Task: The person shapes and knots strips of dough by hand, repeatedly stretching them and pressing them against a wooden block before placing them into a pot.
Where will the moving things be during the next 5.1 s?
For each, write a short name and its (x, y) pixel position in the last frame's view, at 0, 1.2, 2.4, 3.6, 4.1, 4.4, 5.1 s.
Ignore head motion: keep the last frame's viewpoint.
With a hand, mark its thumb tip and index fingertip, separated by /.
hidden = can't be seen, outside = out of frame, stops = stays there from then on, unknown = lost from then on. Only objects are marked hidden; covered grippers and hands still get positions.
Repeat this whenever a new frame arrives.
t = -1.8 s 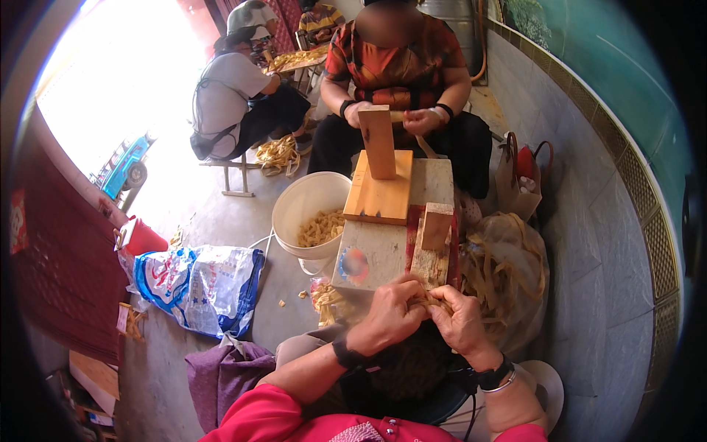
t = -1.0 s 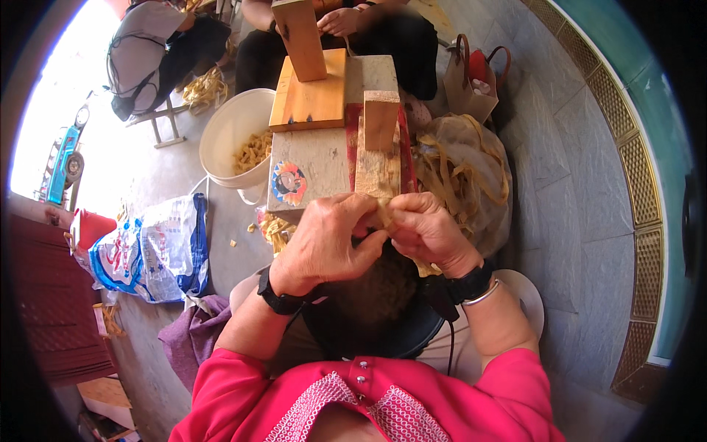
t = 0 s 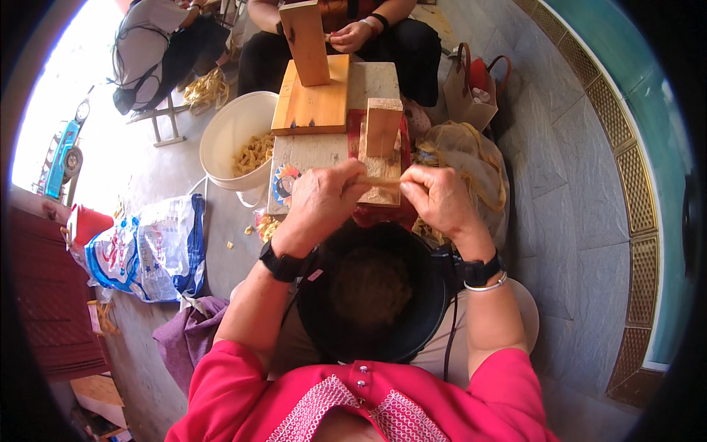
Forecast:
long pale yellow dough strip: (383, 182) (357, 218) (380, 215) (383, 214) (387, 174) (396, 173) (343, 220)
left hand: (366, 190)/(360, 177) (324, 167)/(346, 186) (373, 214)/(372, 214) (360, 213)/(342, 232) (365, 182)/(356, 182) (367, 179)/(353, 182) (282, 156)/(303, 175)
right hand: (404, 183)/(406, 186) (364, 222)/(356, 232) (380, 228)/(379, 222) (411, 215)/(411, 223) (406, 175)/(409, 180) (404, 164)/(410, 169) (352, 227)/(348, 238)

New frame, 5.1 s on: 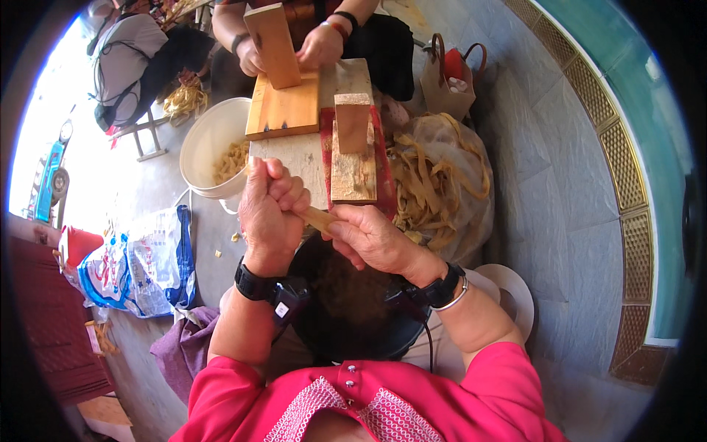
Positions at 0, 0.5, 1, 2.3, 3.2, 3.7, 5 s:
long pale yellow dough strip: (318, 219) (351, 208) (359, 227) (352, 208) (355, 152) (357, 169) (357, 201)
left hand: (253, 159)/(275, 176) (357, 211)/(363, 182) (342, 217)/(342, 216) (324, 207)/(312, 239) (342, 159)/(335, 155) (336, 177)/(331, 184) (360, 215)/(362, 182)
right hand: (329, 225)/(326, 236) (349, 208)/(345, 202) (362, 210)/(369, 228) (385, 200)/(376, 212) (370, 150)/(374, 152) (378, 162)/(383, 169) (356, 208)/(349, 207)

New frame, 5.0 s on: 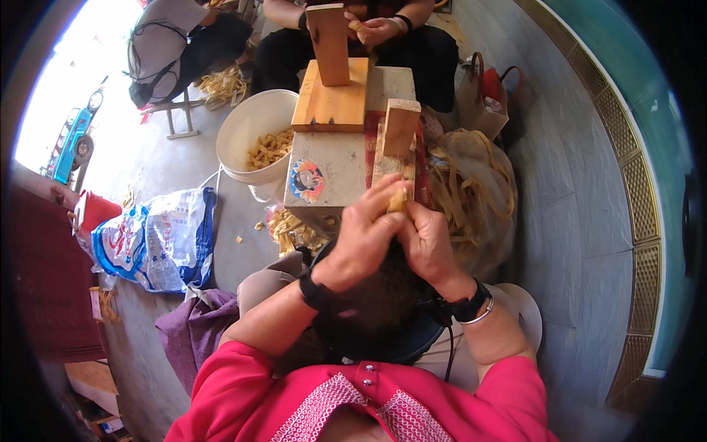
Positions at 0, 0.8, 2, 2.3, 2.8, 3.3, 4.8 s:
long pale yellow dough strip: (398, 201) (395, 227) (400, 230) (400, 167) (390, 202) (363, 213) (392, 220)
left hand: (398, 215)/(403, 184) (382, 212)/(376, 210) (393, 243)/(390, 233) (383, 173)/(376, 170) (397, 205)/(399, 201) (307, 147)/(331, 169) (384, 214)/(382, 214)
right hand: (397, 207)/(389, 206) (399, 229)/(391, 229) (410, 221)/(409, 228) (416, 166)/(417, 174) (391, 194)/(387, 212) (377, 218)/(370, 234) (405, 226)/(398, 225)

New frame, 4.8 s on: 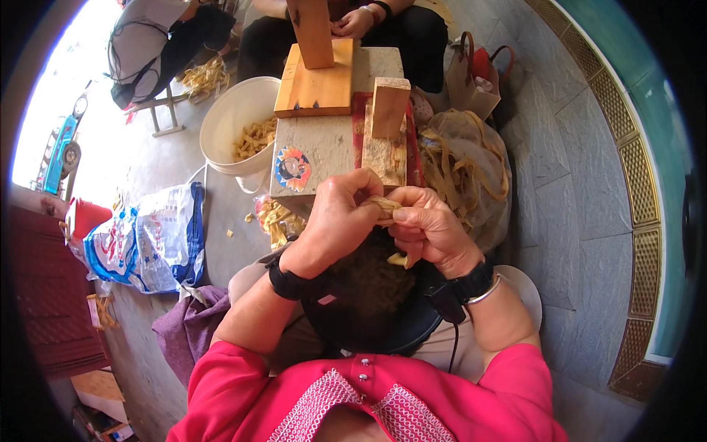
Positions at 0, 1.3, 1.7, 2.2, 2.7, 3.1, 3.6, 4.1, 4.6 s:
long pale yellow dough strip: (384, 207) (391, 201) (386, 138) (409, 149) (351, 204) (382, 199) (390, 221) (388, 213) (389, 200)
left hand: (375, 200)/(374, 200) (380, 210)/(373, 206) (372, 147)/(366, 139) (375, 199)/(362, 201) (289, 131)/(310, 149) (388, 202)/(391, 172) (366, 203)/(377, 203) (372, 197)/(370, 196) (387, 203)/(381, 225)
right hand: (399, 213)/(391, 212) (401, 195)/(407, 204) (403, 136)/(409, 146) (410, 148)/(412, 161) (368, 195)/(363, 222) (377, 198)/(373, 192) (387, 205)/(394, 222) (401, 215)/(389, 216) (395, 188)/(390, 189)

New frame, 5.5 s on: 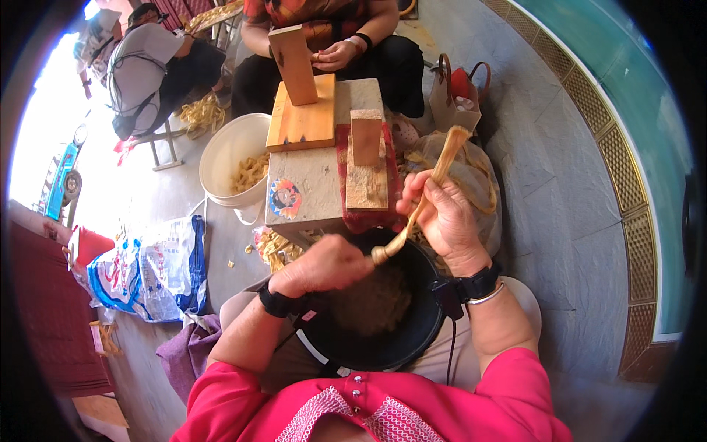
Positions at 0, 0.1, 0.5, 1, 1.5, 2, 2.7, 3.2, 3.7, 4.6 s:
long pale yellow dough strip: (421, 204) (417, 214) (350, 244) (366, 225) (373, 245) (371, 238) (370, 229) (373, 223) (366, 165) (372, 171)
left hand: (372, 263)/(358, 274) (377, 277)/(370, 275) (321, 189)/(334, 214) (371, 226)/(374, 210) (356, 237)/(359, 234) (355, 228)/(352, 228) (340, 218)/(328, 246) (361, 230)/(356, 230) (356, 170)/(351, 164) (357, 183)/(353, 173)
right hand: (432, 171)/(415, 174) (426, 183)/(406, 195) (349, 246)/(343, 265) (365, 238)/(356, 232) (373, 223)/(378, 246) (379, 238)/(368, 238) (398, 222)/(398, 235) (386, 217)/(392, 222) (380, 162)/(381, 167) (389, 165)/(388, 167)

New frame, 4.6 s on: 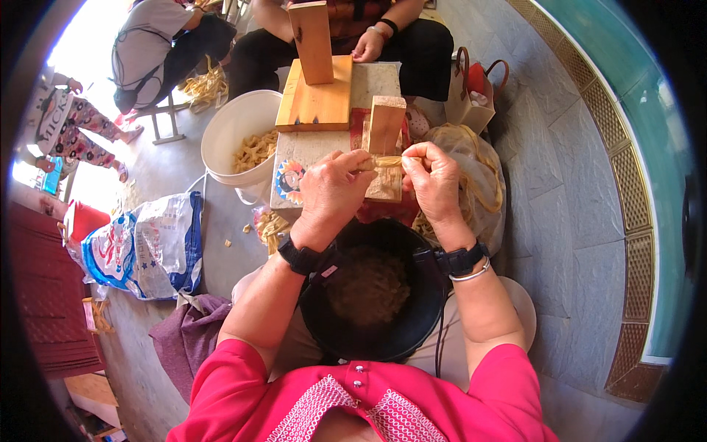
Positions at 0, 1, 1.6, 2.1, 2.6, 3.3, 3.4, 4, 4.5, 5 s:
long pale yellow dough strip: (493, 170) (493, 170) (493, 170) (493, 170) (493, 170) (493, 170) (500, 179) (623, 173) (612, 259) (404, 323)
left hand: (371, 173)/(367, 162) (357, 182)/(350, 172) (326, 209)/(325, 212) (248, 203)/(241, 217) (360, 285)/(364, 270) (390, 296)/(390, 282) (390, 296)/(389, 282) (407, 307)/(405, 296) (425, 318)/(429, 300) (337, 283)/(387, 219)
right hand: (405, 156)/(403, 159) (415, 160)/(415, 162) (383, 213)/(382, 221) (445, 169)/(437, 182) (511, 199)/(508, 204) (469, 216)/(471, 212) (470, 220)/(471, 219) unknown

